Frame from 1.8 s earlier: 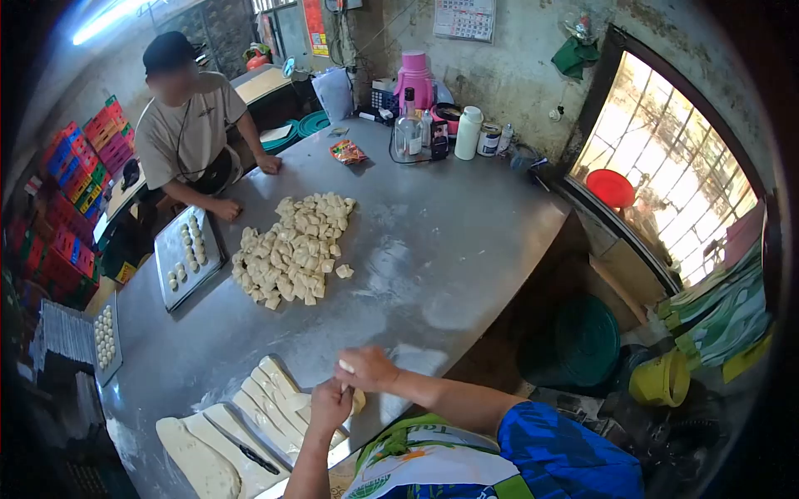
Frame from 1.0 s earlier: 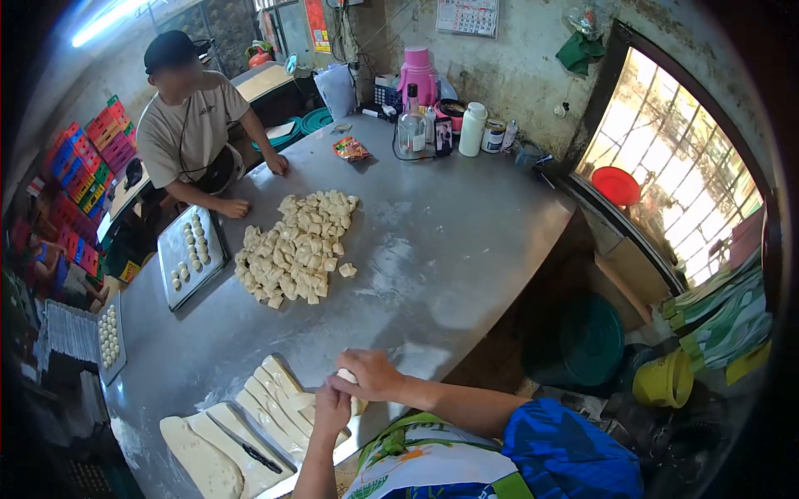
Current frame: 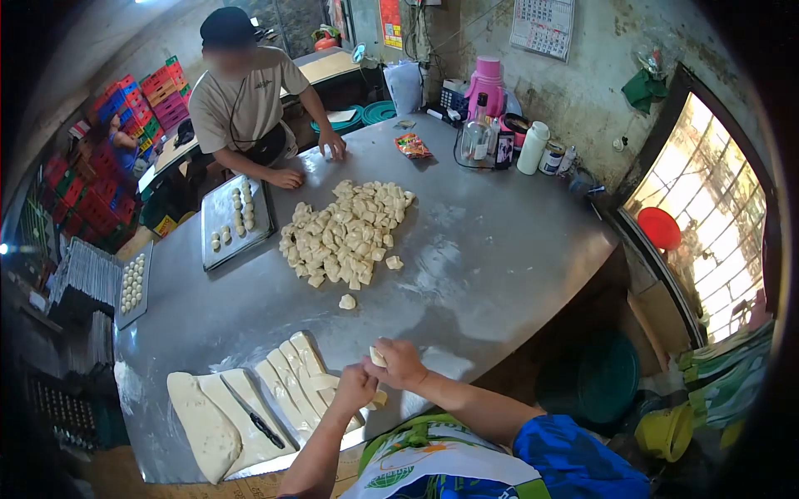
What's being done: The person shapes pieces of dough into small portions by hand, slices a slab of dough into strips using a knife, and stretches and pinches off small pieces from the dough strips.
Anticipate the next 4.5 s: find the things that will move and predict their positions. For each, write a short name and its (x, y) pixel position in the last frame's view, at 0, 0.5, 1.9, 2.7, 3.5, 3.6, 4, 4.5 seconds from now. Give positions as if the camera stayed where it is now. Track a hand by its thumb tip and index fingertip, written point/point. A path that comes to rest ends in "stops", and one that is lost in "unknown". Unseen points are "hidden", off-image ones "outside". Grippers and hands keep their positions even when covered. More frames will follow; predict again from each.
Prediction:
long dough strip: (356, 390) (361, 385) (353, 381) (350, 383) (353, 376) (349, 374) (355, 369) (349, 366)
small dough piece: (377, 357) (372, 316) stops
left hand: (368, 379)/(378, 363) (358, 357)/(353, 336) (366, 380)/(376, 367) (379, 389)/(387, 375) (356, 363)/(360, 348) (350, 361)/(354, 347) (360, 369)/(364, 360) (350, 358)/(351, 347)
right hand: (369, 363)/(375, 355) (354, 366)/(349, 353) (375, 353)/(381, 341) (385, 350)/(390, 343) (357, 378)/(356, 362) (349, 372)/(348, 357) (354, 365)/(356, 352) (350, 374)/(347, 357)

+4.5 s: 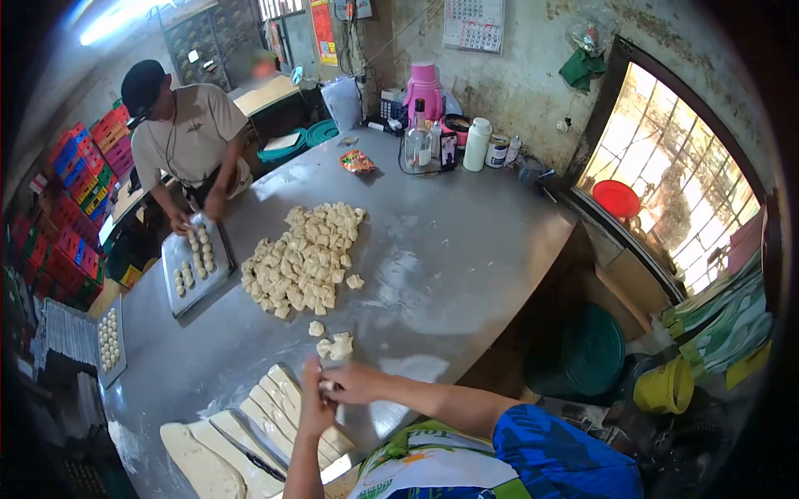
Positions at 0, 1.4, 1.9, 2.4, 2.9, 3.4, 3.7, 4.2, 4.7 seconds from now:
handful of dough pieces: (332, 349) (332, 349) (332, 349) (332, 349) (332, 349) (332, 349) (332, 349) (332, 349) (289, 338)
left hand: (327, 383)/(326, 373) (325, 383)/(319, 361) (328, 381)/(323, 357) (342, 397)/(345, 373) (338, 399)/(339, 379) (337, 390)/(336, 378) (338, 388)/(329, 368) (362, 400)/(360, 397) (298, 356)/(287, 338)
right hand: (330, 399)/(325, 382) (322, 397)/(325, 386) (335, 375)/(334, 361) (343, 364)/(351, 357) (333, 369)/(338, 359) (325, 382)/(327, 371) (347, 369)/(352, 362) (361, 371)/(358, 355) (306, 333)/(286, 318)

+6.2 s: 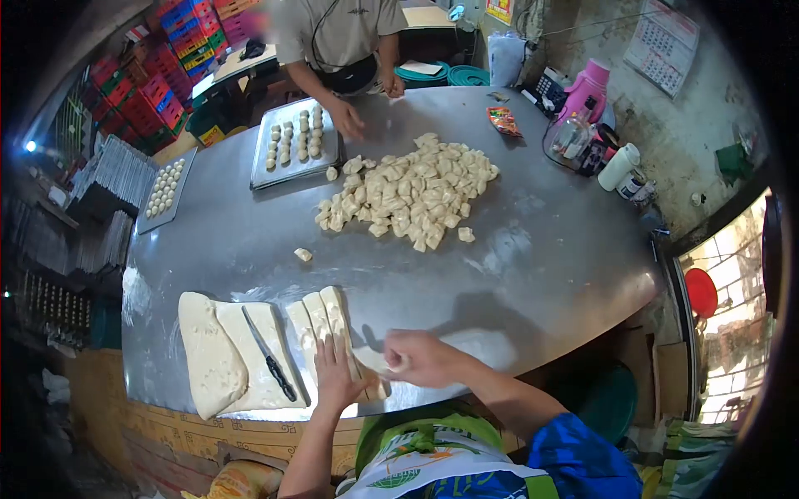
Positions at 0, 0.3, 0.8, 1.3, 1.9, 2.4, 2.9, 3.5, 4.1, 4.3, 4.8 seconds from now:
long dough strip: (372, 361) (473, 366) (400, 354) (380, 372) (393, 366) (384, 366) (399, 364) (391, 360) (385, 363) (382, 357) (371, 363)
left hand: (365, 363)/(347, 338) (399, 386)/(398, 369) (347, 390)/(348, 360) (395, 362)/(399, 336) (395, 357)/(400, 351) (391, 335)/(397, 325) (397, 335)/(402, 320) (389, 335)/(396, 321) (392, 339)/(397, 324) (386, 348)/(393, 324) (379, 335)/(387, 317)
right hand: (392, 372)/(401, 362) (523, 354)/(557, 344) (451, 336)/(455, 333) (375, 352)/(372, 343) (394, 346)/(403, 328) (381, 347)/(389, 332) (401, 336)/(408, 330) (389, 342)/(399, 329) (392, 348)/(399, 336) (384, 340)/(389, 327) (371, 349)/(375, 334)

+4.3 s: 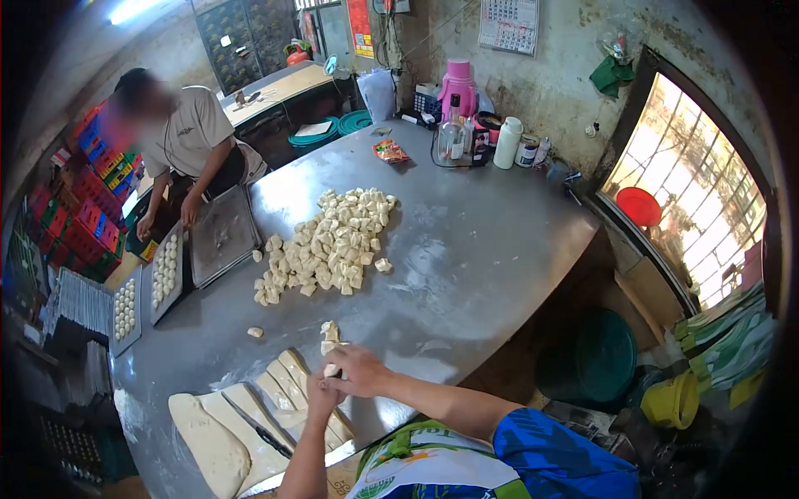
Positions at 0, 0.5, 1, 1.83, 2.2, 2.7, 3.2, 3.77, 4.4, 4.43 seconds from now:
long dough strip: (330, 387) (325, 394) (326, 395) (309, 396) (311, 405) (320, 386) (310, 389) (317, 389) (313, 386) (312, 384)
left hand: (341, 383)/(339, 361) (328, 373)/(327, 355) (331, 381)/(329, 367) (316, 392)/(314, 372) (317, 394)/(313, 370) (327, 394)/(331, 375) (311, 378)/(309, 359) (321, 379)/(323, 368) (318, 378)/(318, 362) (317, 378)/(319, 362)
right hand: (329, 374)/(330, 362) (325, 386)/(324, 373) (336, 392)/(333, 372) (310, 386)/(313, 376) (325, 389)/(324, 374) (317, 377)/(325, 363) (310, 392)/(311, 381) (318, 386)/(320, 373) stops

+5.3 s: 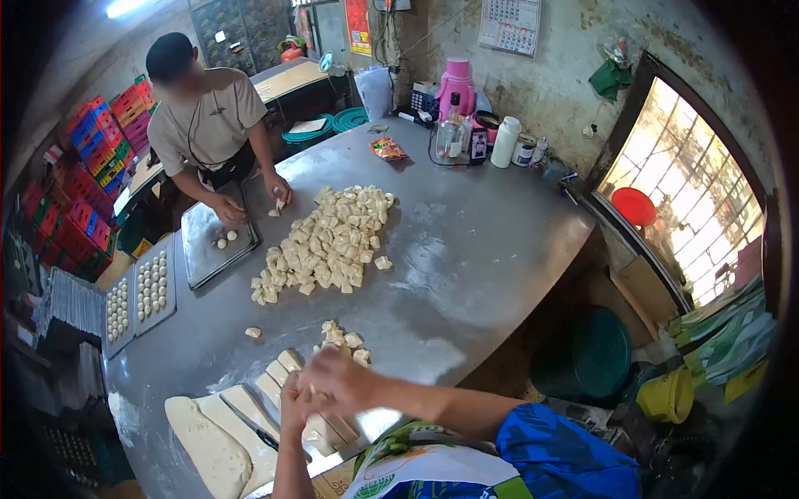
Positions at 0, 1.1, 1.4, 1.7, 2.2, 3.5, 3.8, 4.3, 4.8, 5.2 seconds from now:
long dough strip: (312, 394) (327, 386) (326, 388) (339, 379) (353, 375) hidden hidden hidden hidden hidden
long dough strip: (291, 364) (291, 364) (291, 364) (291, 364) (291, 364) (310, 392) (339, 388) (420, 364) (306, 428) (331, 410)
left hand: (311, 383)/(311, 373) (334, 392)/(337, 379) (335, 380)/(337, 371) (347, 382)/(348, 375) (354, 387)/(357, 378) (293, 403)/(299, 391) (321, 409)/(305, 395) (353, 409)/(342, 388) (353, 409)/(351, 385) (330, 382)/(330, 370)
right hand: (303, 382)/(304, 369) (326, 377)/(332, 368) (341, 372)/(345, 362) (335, 376)/(339, 367) (354, 377)/(354, 371) (283, 366)/(286, 354) (350, 403)/(349, 393) (425, 340)/(436, 330) (320, 426)/(316, 421) (321, 383)/(318, 362)

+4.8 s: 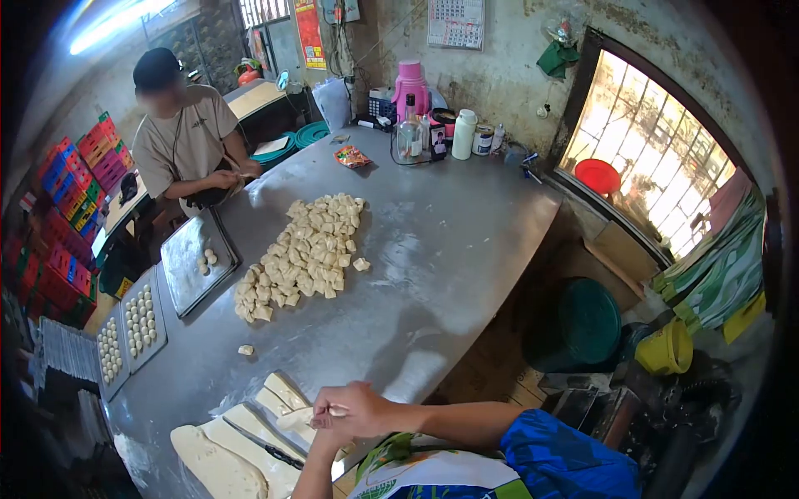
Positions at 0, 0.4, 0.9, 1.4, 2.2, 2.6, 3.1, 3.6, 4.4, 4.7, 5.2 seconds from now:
long dough strip: (312, 415) (329, 394) (340, 403) (333, 395) (341, 389) (325, 400) (333, 405) (330, 399) (326, 403) (318, 396) (317, 398)
small dough piece: hidden hidden (351, 361) (339, 340) stops
small dough piece: hidden hidden hidden (324, 368) (314, 327) stops
left hand: (355, 402)/(349, 379) (328, 378)/(326, 366) (355, 401)/(357, 390) (332, 380)/(331, 366) (339, 377)/(340, 363) (354, 393)/(360, 377) (355, 400)/(363, 377) (340, 393)/(336, 369) (344, 396)/(346, 380) (324, 386)/(325, 376) (322, 380)/(318, 364)
right hand: (326, 421)/(320, 416) (319, 378)/(313, 357) (353, 370)/(355, 357) (324, 373)/(321, 357) (339, 374)/(340, 365) (359, 366)/(358, 351) (359, 364)/(362, 351) (333, 369)/(339, 362) (345, 367)/(342, 354) (323, 393)/(317, 380) (322, 395)/(323, 383)

